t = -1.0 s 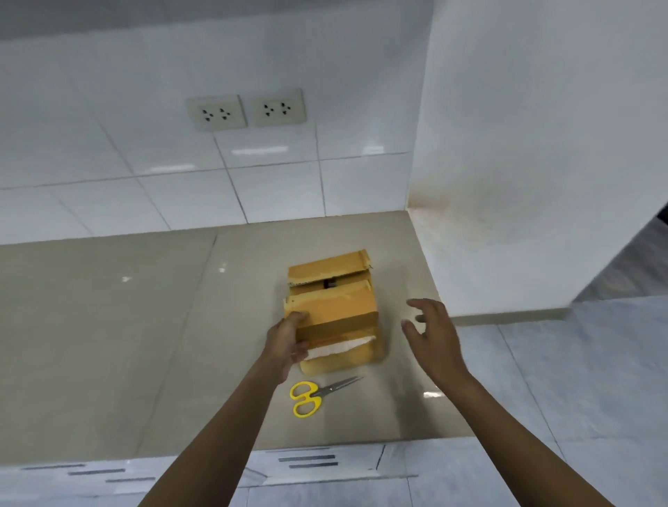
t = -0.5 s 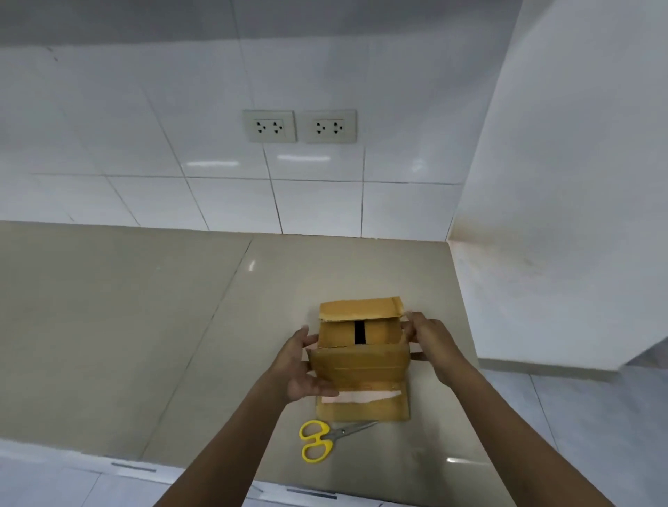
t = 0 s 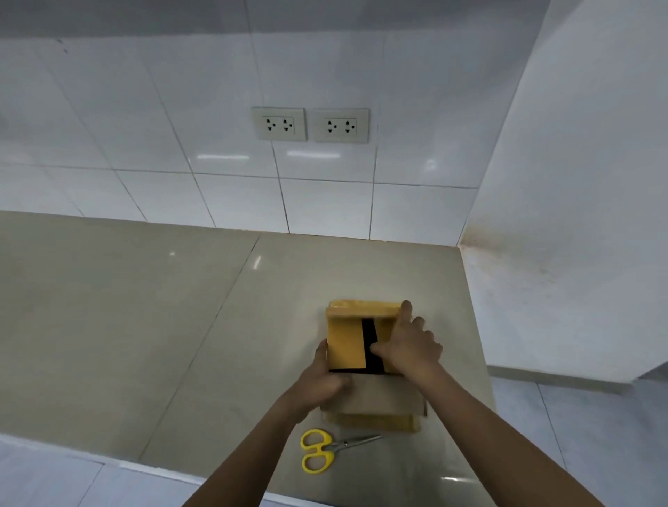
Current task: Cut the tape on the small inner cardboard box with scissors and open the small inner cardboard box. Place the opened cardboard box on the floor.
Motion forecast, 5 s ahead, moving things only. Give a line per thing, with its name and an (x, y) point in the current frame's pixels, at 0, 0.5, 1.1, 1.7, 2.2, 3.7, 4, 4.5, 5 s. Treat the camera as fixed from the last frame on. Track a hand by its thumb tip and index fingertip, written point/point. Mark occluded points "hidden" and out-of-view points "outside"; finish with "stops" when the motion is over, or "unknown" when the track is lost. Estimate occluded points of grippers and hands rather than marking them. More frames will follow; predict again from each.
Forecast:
small brown cardboard box: (372, 364) (377, 360) (381, 347) (368, 373) (366, 372) outside (614, 413) (531, 404) (509, 401)
left hand: (354, 376)/(335, 341) (365, 350)/(351, 355) (297, 362)/(329, 341) (365, 405)/(354, 341) (311, 358)/(283, 357) (597, 393)/(606, 399) (562, 384)/(567, 388) (500, 390)/(500, 393) (486, 393)/(483, 391)
right hand: (372, 347)/(403, 304) (426, 303)/(425, 301) (454, 379)/(439, 336) (383, 375)/(394, 343) (409, 359)/(440, 345) outside (659, 412)/(648, 399) (559, 396)/(553, 390) (536, 401)/(535, 393)

